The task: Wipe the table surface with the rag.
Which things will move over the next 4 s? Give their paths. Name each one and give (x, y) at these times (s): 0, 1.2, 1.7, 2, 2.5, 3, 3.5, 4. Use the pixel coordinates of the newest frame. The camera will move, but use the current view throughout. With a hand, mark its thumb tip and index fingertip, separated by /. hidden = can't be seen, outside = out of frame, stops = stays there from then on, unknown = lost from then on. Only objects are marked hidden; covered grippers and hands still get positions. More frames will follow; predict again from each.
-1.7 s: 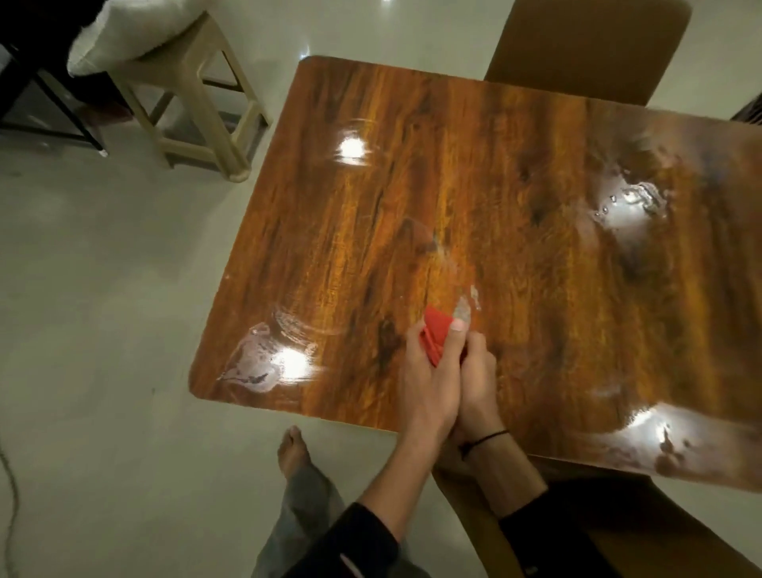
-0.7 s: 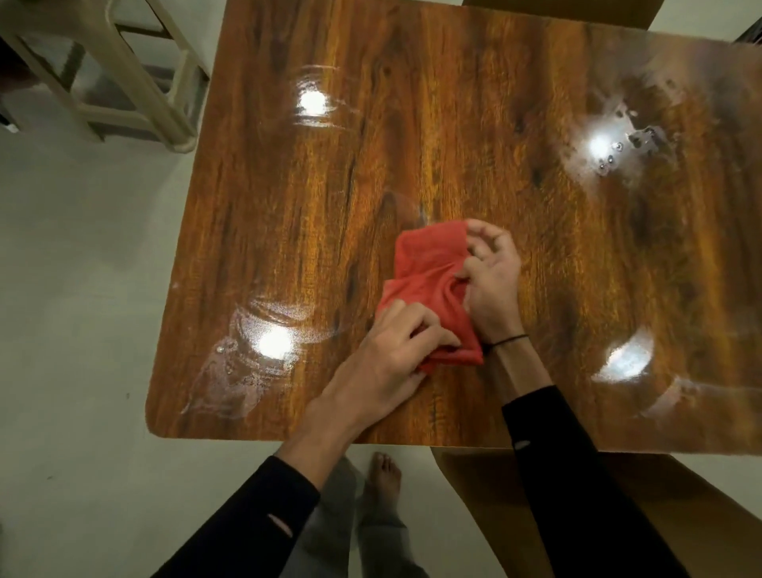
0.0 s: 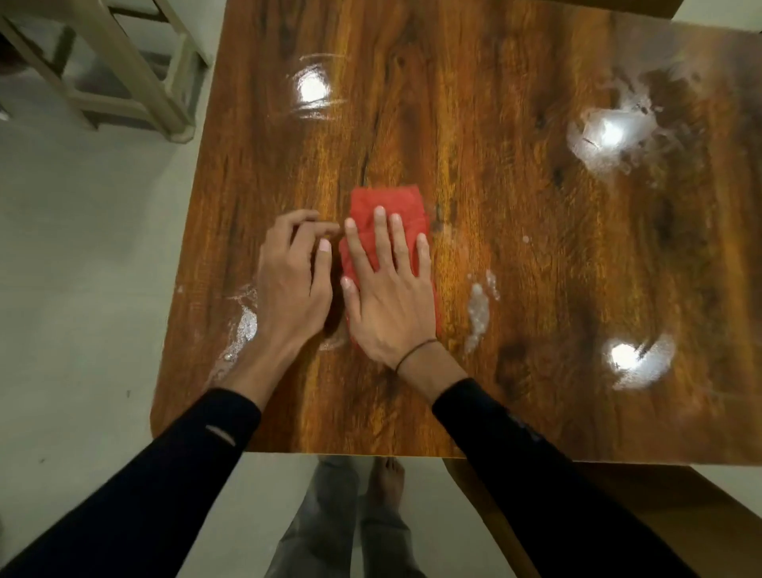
red cloth rag: (389, 256) (439, 330) (604, 336) (483, 323) (518, 361) (717, 347) (515, 252) (279, 309)
left hand: (316, 242)/(324, 231) (340, 245)/(335, 213) (342, 248)/(335, 215) (342, 246)/(335, 215) (369, 259)/(356, 229) (538, 350)/(527, 292) (472, 337)/(453, 311) (280, 357)/(286, 347)
right hand: (347, 273)/(360, 220) (399, 361)/(402, 305) (562, 315)/(611, 295) (436, 305)/(486, 273) (470, 385)/(471, 326) (672, 328)/(707, 297) (479, 260)/(492, 210) (279, 368)/(218, 328)

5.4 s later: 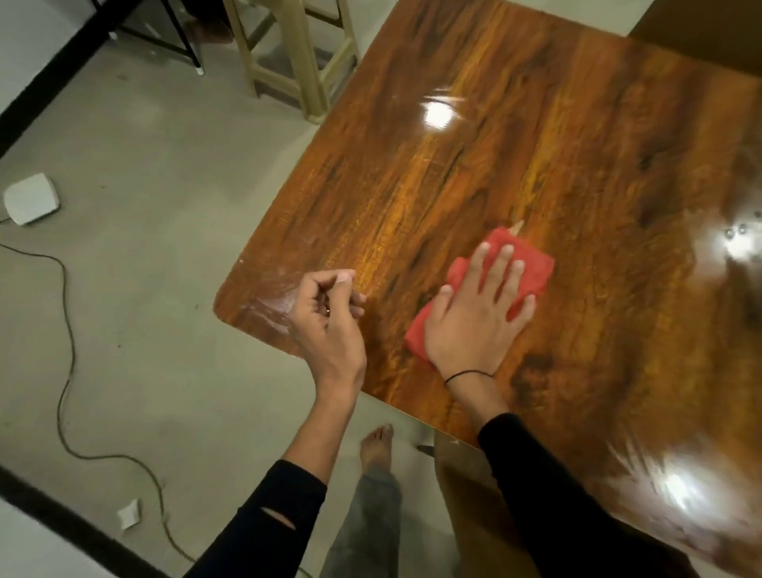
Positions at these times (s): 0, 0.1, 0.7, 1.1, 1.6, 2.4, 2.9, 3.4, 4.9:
red cloth rag: (481, 294) (458, 314) (760, 402) (727, 415) outside outside outside outside outside
left hand: (339, 277)/(354, 279) (368, 283)/(380, 285) (618, 349)/(613, 313) (633, 359)/(618, 314) (635, 361)/(617, 314) (628, 361)/(610, 315) (638, 362)/(611, 315) (647, 364)/(619, 316) outside
right hand: (449, 286)/(491, 243) (418, 314)/(444, 262) (728, 382)/outside (682, 408)/(709, 352) outside (738, 392)/outside outside (748, 375)/outside outside

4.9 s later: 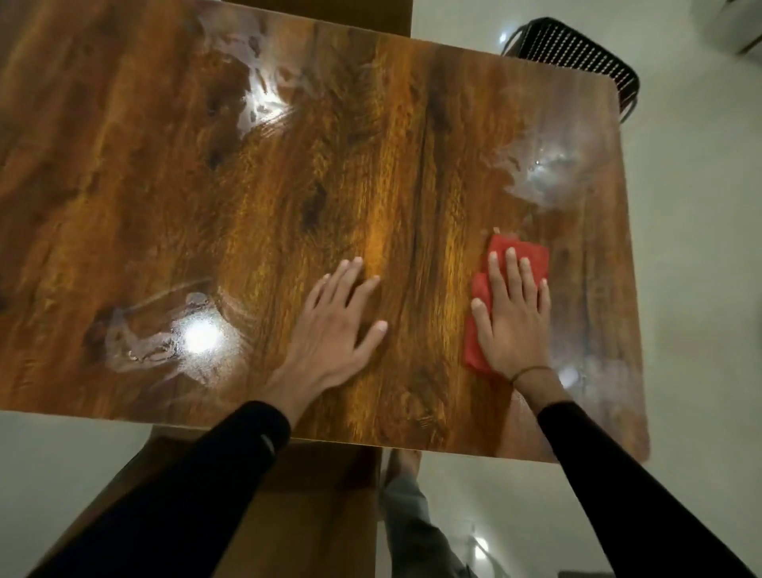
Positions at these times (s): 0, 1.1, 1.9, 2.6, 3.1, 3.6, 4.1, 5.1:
red cloth rag: (508, 301) (513, 346) (578, 357) (550, 246) (512, 151) (564, 124) (514, 115) (588, 107)
left hand: (387, 319)/(375, 273) (416, 321)/(401, 271) (511, 265)/(480, 221) (499, 245)/(467, 185) (497, 246)/(463, 185) (483, 168)/(430, 120) stops
right hand: (477, 296)/(497, 255) (484, 353)/(496, 301) (553, 362)/(563, 311) (528, 250)/(534, 205) (492, 150)/(493, 110) (542, 122)/(540, 89) (501, 132)/(475, 101) (571, 92)/(601, 69)

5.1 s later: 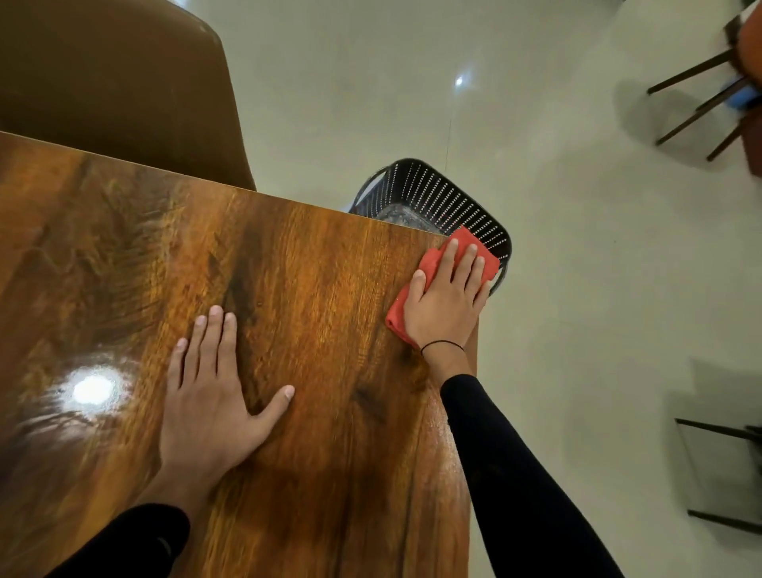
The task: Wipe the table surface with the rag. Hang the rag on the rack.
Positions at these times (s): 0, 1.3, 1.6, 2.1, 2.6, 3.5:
red cloth rag: (443, 286) (432, 522) outside outside outside outside
left hand: (286, 381)/(221, 314) outside/(341, 527) outside/(341, 535) outside outside outside
right hand: (423, 269)/(460, 242) (401, 524)/(435, 468) outside/(435, 546) outside outside outside

